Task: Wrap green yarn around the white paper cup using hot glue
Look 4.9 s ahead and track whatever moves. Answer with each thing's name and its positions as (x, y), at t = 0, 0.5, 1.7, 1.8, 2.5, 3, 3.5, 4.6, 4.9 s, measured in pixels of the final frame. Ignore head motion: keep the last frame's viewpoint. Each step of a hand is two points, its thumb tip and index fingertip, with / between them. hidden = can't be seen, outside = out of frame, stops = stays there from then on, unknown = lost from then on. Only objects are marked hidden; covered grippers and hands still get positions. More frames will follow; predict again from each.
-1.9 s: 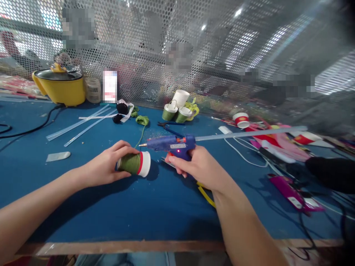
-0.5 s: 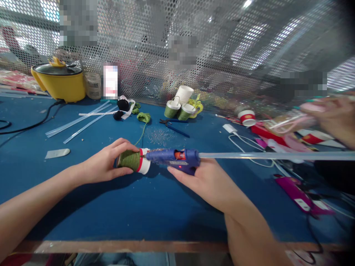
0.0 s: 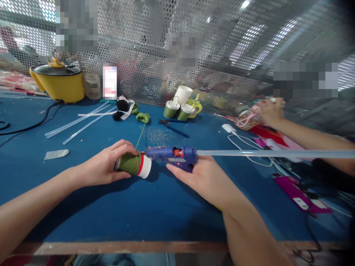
blue hot glue gun: (175, 156) (175, 155) (176, 165) (175, 166) (176, 157) (172, 144) (167, 135) (173, 142) (173, 142)
right hand: (169, 164)/(167, 166) (169, 163)/(163, 159) (172, 174)/(170, 178) (172, 176)/(172, 181) (170, 165)/(166, 164) (166, 154)/(171, 154) (166, 136)/(174, 145) (133, 149)/(137, 150) (137, 144)/(141, 147)

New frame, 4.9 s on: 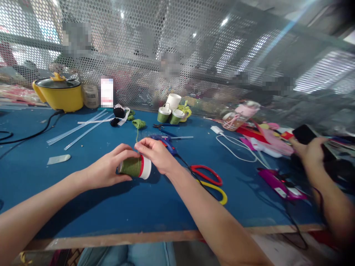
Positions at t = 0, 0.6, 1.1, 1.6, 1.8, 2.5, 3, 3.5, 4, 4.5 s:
blue hot glue gun: (165, 142) (165, 142) (165, 142) (165, 142) (165, 142) (165, 142) (165, 142) (163, 140) (174, 134) (169, 149)
left hand: (130, 175)/(139, 157) (133, 177)/(138, 156) (131, 172)/(138, 155) (134, 178)/(138, 151) (134, 166)/(134, 153) (134, 174)/(139, 157) (134, 179)/(142, 162) (132, 174)/(140, 158) (129, 169)/(137, 155) (128, 167)/(137, 154)
right hand: (134, 145)/(137, 149) (140, 141)/(142, 144) (138, 144)/(141, 149) (138, 145)/(141, 149) (137, 146)/(139, 150) (136, 146)/(138, 150) (145, 136)/(145, 141) (167, 149)/(168, 147) (166, 145)/(166, 146) (163, 160)/(169, 165)

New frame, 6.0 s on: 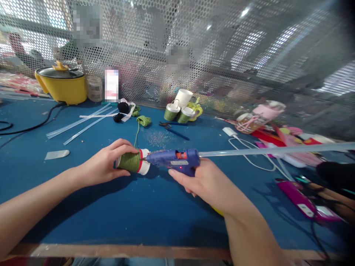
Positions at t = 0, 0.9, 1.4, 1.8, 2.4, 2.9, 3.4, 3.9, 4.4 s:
paper cup wrapped in green yarn: (134, 162) (136, 167) (137, 168) (138, 168) (136, 167) (133, 162) (133, 162) (136, 164) (137, 164)
blue hot glue gun: (177, 160) (178, 156) (179, 156) (179, 155) (179, 158) (178, 160) (177, 158) (173, 145) (172, 139)
left hand: (129, 169)/(138, 153) (126, 170)/(140, 159) (126, 170)/(141, 163) (126, 171)/(141, 164) (126, 170)/(139, 160) (128, 170)/(137, 155) (129, 169)/(137, 154) (127, 171)/(139, 158) (127, 170)/(140, 157)
right hand: (169, 170)/(181, 179) (170, 166)/(183, 179) (171, 166)/(183, 178) (171, 166)/(180, 175) (170, 167)/(182, 178) (170, 171)/(180, 180) (169, 167)/(179, 176) (166, 157)/(172, 161) (172, 142)/(172, 148)

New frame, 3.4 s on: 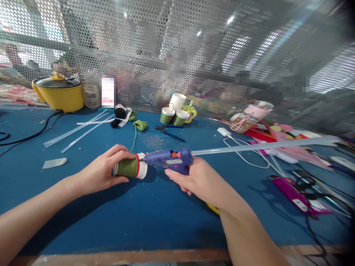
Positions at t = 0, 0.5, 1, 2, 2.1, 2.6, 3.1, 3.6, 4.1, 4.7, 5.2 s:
paper cup wrapped in green yarn: (131, 167) (134, 169) (134, 168) (136, 172) (137, 174) (138, 176) (139, 178) (140, 176) (140, 174) (137, 171) (140, 180)
blue hot glue gun: (172, 160) (168, 148) (168, 142) (173, 145) stops
left hand: (126, 174)/(134, 159) (125, 176)/(136, 163) (125, 175)/(137, 161) (133, 183)/(138, 161) (132, 184)/(138, 164) (134, 188)/(139, 166) (133, 190)/(140, 168) (133, 185)/(142, 169) (131, 180)/(143, 172) (135, 177)/(136, 160) (136, 188)/(147, 167)
right hand: (165, 170)/(175, 178) (162, 160)/(168, 163) (168, 145)/(168, 151) (143, 140)/(147, 145) (141, 142)/(146, 147) (140, 140)/(146, 147) (140, 144)/(144, 151) (137, 151)/(144, 156) (140, 150)/(144, 157) (138, 151)/(144, 157) (135, 152)/(138, 157)

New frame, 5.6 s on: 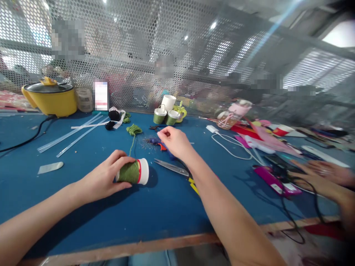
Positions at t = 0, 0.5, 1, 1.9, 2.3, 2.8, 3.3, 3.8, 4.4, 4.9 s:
paper cup wrapped in green yarn: (133, 172) (131, 169) (128, 163) stops
blue hot glue gun: (159, 143) (161, 140) (161, 142) (161, 150) (161, 151) (160, 152) stops
left hand: (129, 180)/(135, 162) (125, 174)/(134, 162) (120, 167)/(130, 157) (121, 167)/(130, 157) (120, 167)/(130, 156) (121, 167)/(130, 155) (123, 168)/(130, 154) (124, 168)/(129, 153) stops
right hand: (157, 135)/(159, 139) (166, 147)/(164, 142) (158, 155)/(159, 158) (154, 159)/(161, 166) (155, 160)/(161, 167) (155, 161)/(163, 169) (155, 163)/(163, 170) (155, 165)/(163, 172) (155, 164)/(165, 172) (155, 164)/(160, 170)

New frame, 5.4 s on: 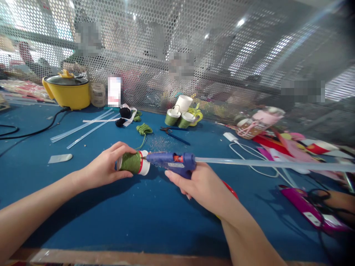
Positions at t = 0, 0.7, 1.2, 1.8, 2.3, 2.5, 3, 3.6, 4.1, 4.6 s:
paper cup wrapped in green yarn: (134, 163) (137, 169) (136, 164) (138, 164) (140, 169) (140, 170) (141, 172) (142, 170) (141, 167) (137, 165)
blue hot glue gun: (175, 162) (172, 158) (179, 143) (183, 153) stops
left hand: (132, 171)/(136, 154) (129, 173)/(139, 162) (130, 171)/(138, 158) (129, 170)/(140, 159) (132, 176)/(143, 159) (136, 179)/(141, 157) (135, 182)/(142, 161) (134, 174)/(144, 164) (135, 173)/(144, 157) (137, 174)/(138, 153)
right hand: (166, 170)/(173, 180) (165, 167)/(171, 175) (172, 151)/(176, 150) (167, 143)/(168, 152) (141, 143)/(145, 148) (150, 138)/(151, 144) (144, 143)/(148, 151) (140, 148)/(146, 153) (142, 144)/(146, 150) (142, 147)/(144, 151)

